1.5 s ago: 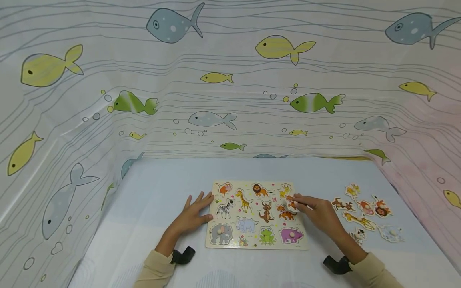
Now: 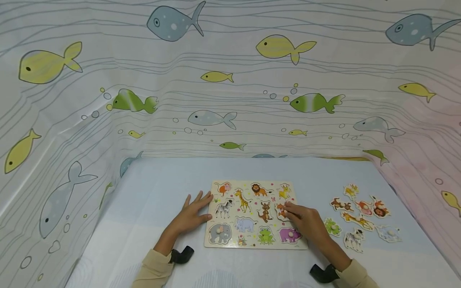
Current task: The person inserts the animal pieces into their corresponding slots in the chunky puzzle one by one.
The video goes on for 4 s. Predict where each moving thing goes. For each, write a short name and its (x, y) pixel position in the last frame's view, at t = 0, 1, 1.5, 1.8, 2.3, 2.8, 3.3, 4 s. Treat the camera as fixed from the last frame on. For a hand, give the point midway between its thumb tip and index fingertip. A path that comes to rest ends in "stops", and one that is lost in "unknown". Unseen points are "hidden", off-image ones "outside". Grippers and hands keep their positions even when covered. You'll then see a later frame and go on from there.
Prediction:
right hand: (282, 212) (281, 213) (280, 212) (283, 211) (308, 207) (345, 208) (395, 215) (365, 229)

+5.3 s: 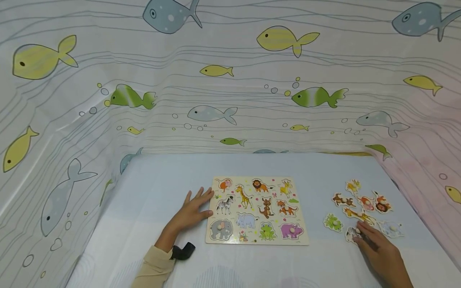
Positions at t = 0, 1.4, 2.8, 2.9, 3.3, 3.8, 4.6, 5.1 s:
zebra puzzle piece: (354, 234) (355, 236) (311, 211) (307, 209) (293, 205) (278, 205) (252, 200) (238, 199)
right hand: (353, 230) (357, 227) (309, 204) (305, 203) (291, 200) (274, 199) (247, 194) (235, 193)

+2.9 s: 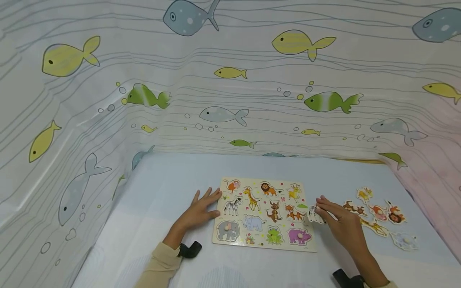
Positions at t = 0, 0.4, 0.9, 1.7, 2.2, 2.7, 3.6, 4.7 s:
zebra puzzle piece: (316, 214) (301, 210) (286, 208) (260, 202) (246, 200) (237, 201) (231, 206) (230, 208)
right hand: (314, 208) (300, 204) (282, 202) (255, 196) (243, 194) (233, 196) (227, 200) (225, 202)

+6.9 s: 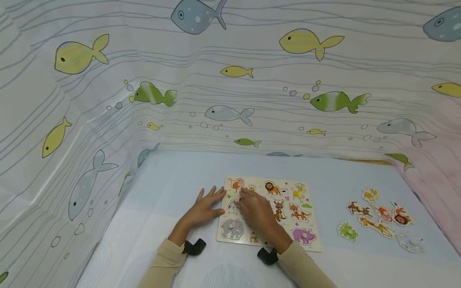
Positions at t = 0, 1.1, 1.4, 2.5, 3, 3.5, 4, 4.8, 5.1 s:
yellow rabbit puzzle piece: (370, 195) (370, 195) (370, 195) (370, 195) (371, 197) (370, 197) (370, 196) (365, 191) (353, 189)
right hand: (234, 199) (338, 191) (363, 189) (373, 191) (369, 194) (369, 194) (370, 194) (362, 187) (350, 186)

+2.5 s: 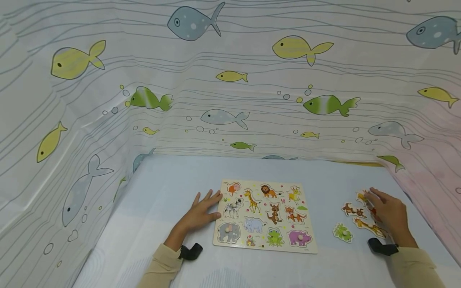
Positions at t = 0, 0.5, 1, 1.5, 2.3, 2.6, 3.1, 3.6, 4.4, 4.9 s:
yellow rabbit puzzle piece: (363, 197) (363, 197) (363, 197) (362, 197) (357, 191) (345, 189) (324, 188) (307, 188) (296, 193) (295, 194)
right hand: (366, 192) (362, 194) (362, 195) (363, 194) (356, 187) (344, 187) (321, 185) (304, 186) (292, 190) (292, 190)

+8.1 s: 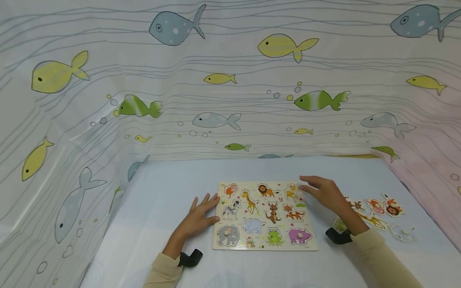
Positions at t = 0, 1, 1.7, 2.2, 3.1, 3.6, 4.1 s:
pale blue hippo puzzle piece: (403, 234) (403, 234) (403, 234) (403, 234) (398, 232) (407, 232) (390, 221)
right hand: (298, 184) (371, 199) (403, 222) (398, 227) (400, 229) (408, 228) (386, 220)

